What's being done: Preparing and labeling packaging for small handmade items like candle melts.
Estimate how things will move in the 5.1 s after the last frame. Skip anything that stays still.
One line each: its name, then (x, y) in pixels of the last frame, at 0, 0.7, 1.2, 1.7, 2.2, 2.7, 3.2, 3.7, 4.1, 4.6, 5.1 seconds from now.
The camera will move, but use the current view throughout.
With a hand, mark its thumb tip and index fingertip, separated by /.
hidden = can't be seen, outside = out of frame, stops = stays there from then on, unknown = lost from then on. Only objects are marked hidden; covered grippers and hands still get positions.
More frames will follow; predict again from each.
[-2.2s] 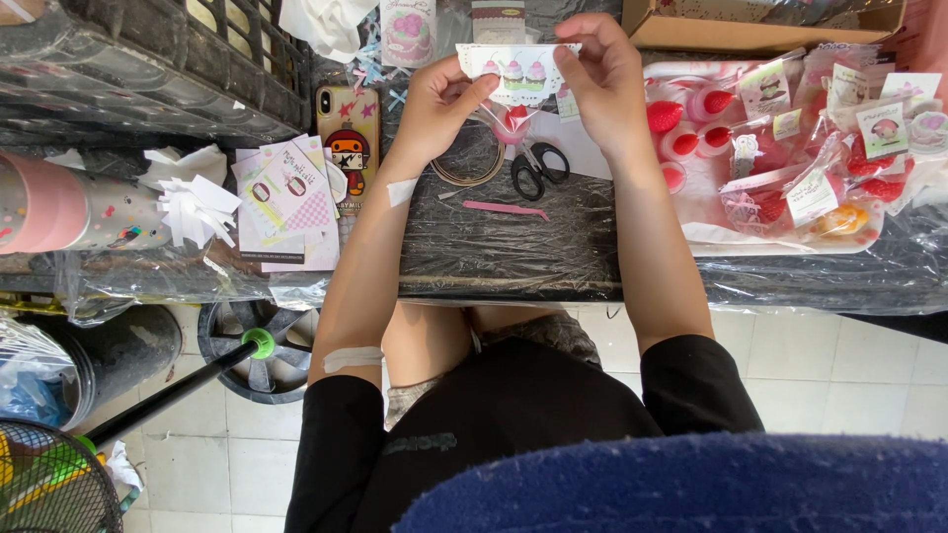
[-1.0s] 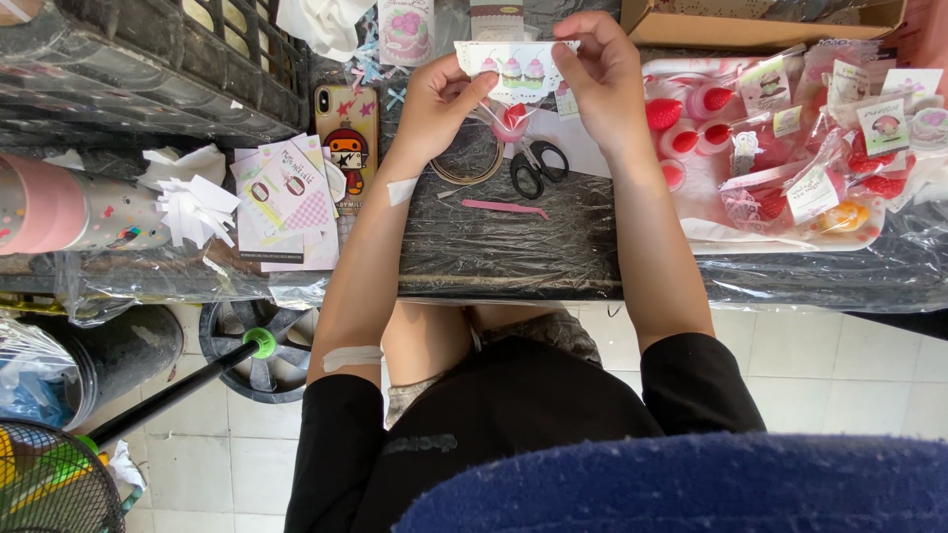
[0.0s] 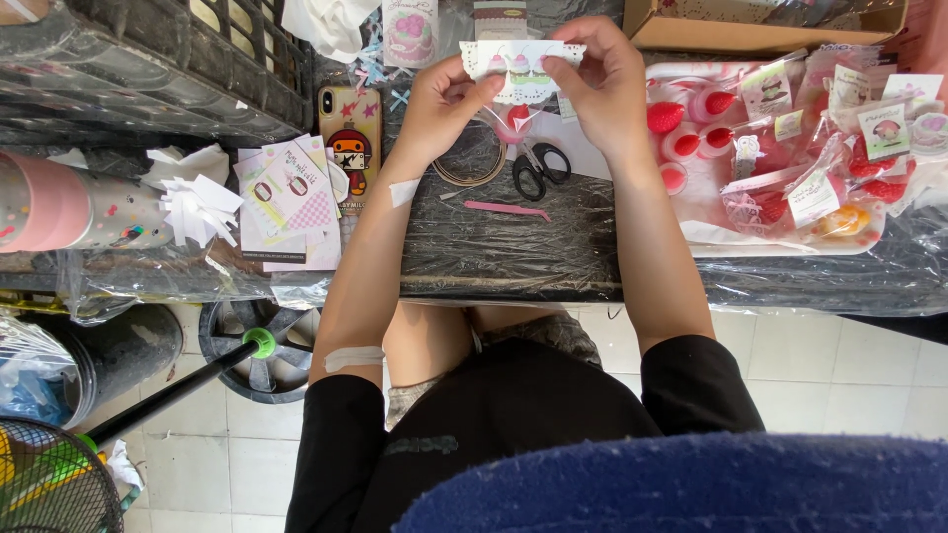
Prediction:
white paper lace doily: (518, 71) (542, 115) (540, 102) stops
cupcake label card: (518, 67) (546, 82) hidden hidden hidden hidden hidden hidden hidden hidden hidden
clear cellophane bag: (515, 113) (489, 76) (503, 79) (509, 93) (509, 92) (509, 93) (506, 86) (506, 63) (510, 73) (507, 64) (510, 78)
pink strawberry candle melt: (515, 123) (486, 100) (498, 112) (507, 116) (507, 114) (507, 118) (503, 108) (508, 81) (508, 95) (491, 74) (488, 86)
left hand: (498, 85)/(503, 71) (468, 67)/(466, 56) (468, 66)/(478, 46) (472, 75)/(499, 63) (488, 82)/(502, 65) (489, 85)/(499, 64) (479, 73)/(481, 59) (502, 101)/(504, 60) (505, 116)/(510, 73) (476, 71)/(472, 37) (472, 66)/(485, 49)
right hand: (547, 62)/(559, 38) (573, 66)/(587, 45) (537, 66)/(546, 41) (546, 77)/(541, 70) (551, 75)/(537, 66) (532, 82)/(540, 66) (527, 96)/(537, 58) (528, 92)/(527, 60) (548, 57)/(559, 33) (548, 51)/(555, 43) (548, 77)/(534, 65)

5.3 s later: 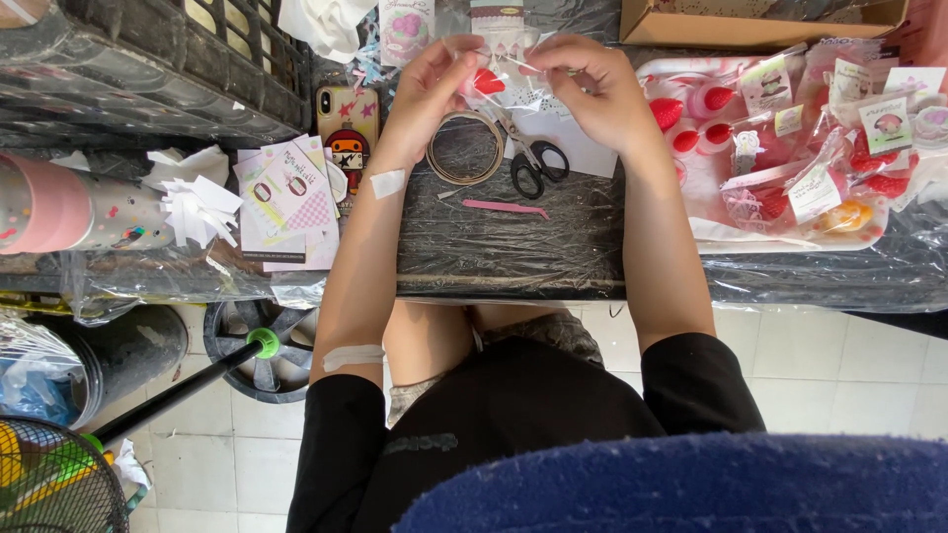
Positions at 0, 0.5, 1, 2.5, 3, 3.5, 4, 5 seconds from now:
white paper lace doily: (539, 98) (539, 98) (539, 98) (539, 98) (539, 98) (539, 98) (539, 98) (542, 42)
cupcake label card: hidden hidden hidden (547, 66) (547, 81) (564, 48) (553, 66) (589, 29)
clear cellophane bag: (507, 74) (515, 77) (517, 79) (463, 37) (464, 42) (467, 44) (458, 44) (460, 48)
pink strawberry candle melt: (481, 84) (490, 85) (496, 81) (462, 42) (461, 64) (459, 71) stops
left hand: (469, 59)/(481, 44) (478, 65)/(488, 56) (496, 91)/(493, 56) (455, 53)/(452, 35) (475, 78)/(433, 31) (470, 86)/(437, 35) (462, 79)/(437, 36) (472, 83)/(437, 22)
right hand: (548, 74)/(530, 62) (519, 106)/(518, 76) (522, 88)/(521, 70) (546, 97)/(549, 67) (561, 85)/(563, 53) (591, 53)/(595, 32) (555, 82)/(571, 45) (581, 40)/(585, 20)

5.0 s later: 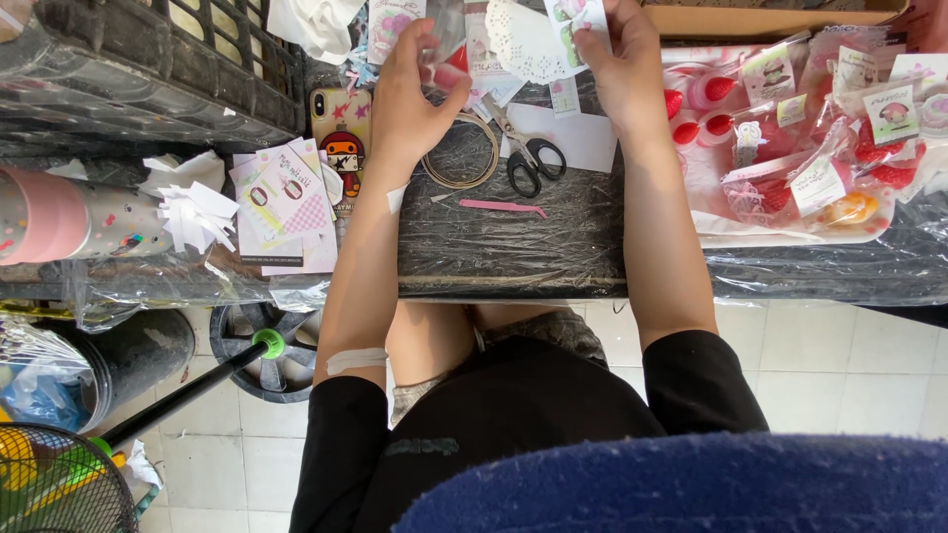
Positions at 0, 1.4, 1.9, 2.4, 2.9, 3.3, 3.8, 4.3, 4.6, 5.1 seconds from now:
white paper lace doily: (529, 40) (432, 163) (449, 167) (462, 166) (561, 58) (547, 60) stops
cupcake label card: (578, 25) (546, 67) (545, 68) (545, 68) hidden hidden hidden hidden hidden hidden
roll of tape: (461, 151) (461, 151) (461, 151) (461, 151) (461, 151) (462, 151) (478, 157) (497, 73) (506, 62) (524, 47)
left hand: (466, 83)/(429, 23) (433, 98)/(424, 117) (442, 107)/(435, 106) (431, 154)/(417, 143) (453, 121)/(420, 119) (441, 126)/(433, 121) (454, 152)/(450, 158) (441, 74)/(444, 79) (461, 78)/(451, 62) (463, 82)/(453, 76)
right hand: (574, 36)/(577, 16) (552, 71)/(562, 46) (518, 91)/(514, 75) (479, 118)/(488, 108) (566, 62)/(583, 29) (554, 74)/(567, 24) (507, 179)/(473, 163) (501, 116)/(501, 99) (501, 97)/(511, 77) (507, 86)/(527, 76)

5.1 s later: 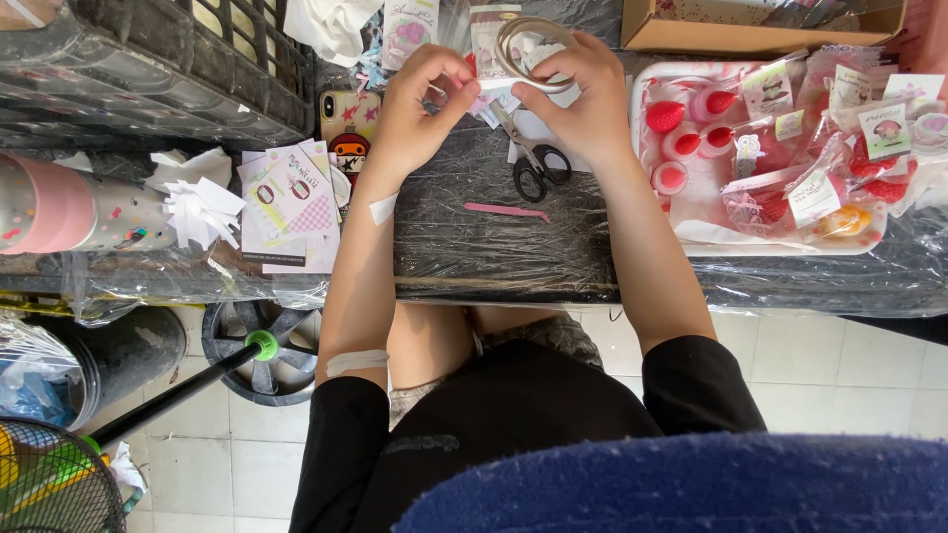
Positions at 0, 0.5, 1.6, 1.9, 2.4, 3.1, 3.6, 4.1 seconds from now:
clear cellophane bag: hidden hidden hidden hidden (461, 49) (477, 52) (484, 74) (500, 96)
roll of tape: (536, 55) (526, 102) (515, 115) (518, 120) (520, 112) (530, 116) stops
left hand: (475, 87)/(465, 81) (468, 80)/(460, 76) (472, 85)/(468, 78) (464, 76)/(459, 67) (467, 82)/(444, 63) (462, 87)/(442, 46) (458, 97)/(436, 20) (473, 110)/(458, 51)
right hand: (517, 92)/(537, 83) (502, 104)/(527, 99) (489, 125)/(497, 109) (494, 113)/(492, 114) (482, 155)/(472, 142) (524, 79)/(525, 58) (521, 80)/(517, 64) (506, 119)/(503, 93)

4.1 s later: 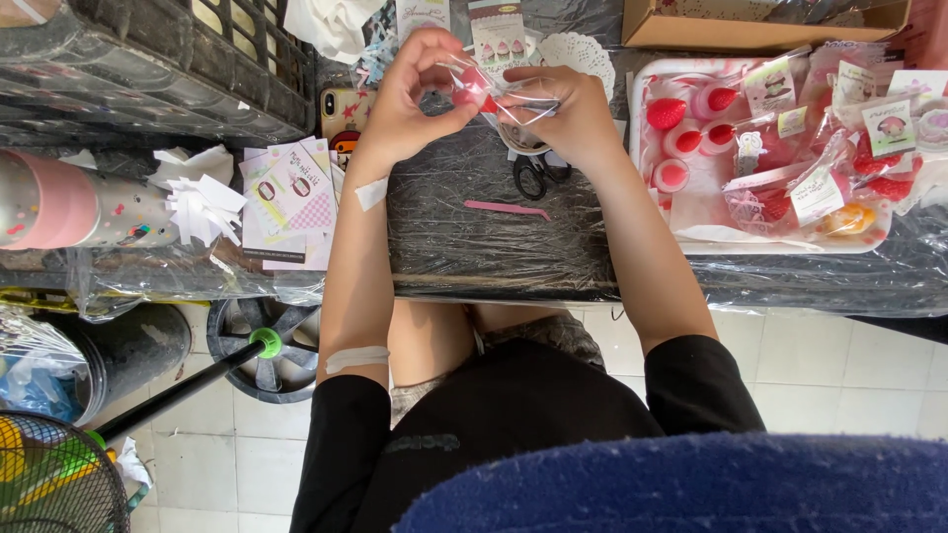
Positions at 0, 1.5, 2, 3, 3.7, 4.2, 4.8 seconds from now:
clear cellophane bag: (501, 95) (433, 44) (503, 49) (463, 99) (497, 114) (454, 157) (433, 183)
pink strawberry candle melt: (472, 96) outside (553, 8) stops
left hand: (474, 109)/(458, 50) (404, 42)/(394, 14) (488, 84)/(475, 53) (438, 74)/(436, 59) (466, 129)/(467, 126) (453, 146)/(446, 118) (435, 153)/(422, 143)
right hand: (507, 118)/(504, 92) outside (497, 103)/(504, 77) (490, 119)/(499, 91) (508, 98)/(525, 79) (471, 147)/(474, 117) (451, 189)/(446, 165)

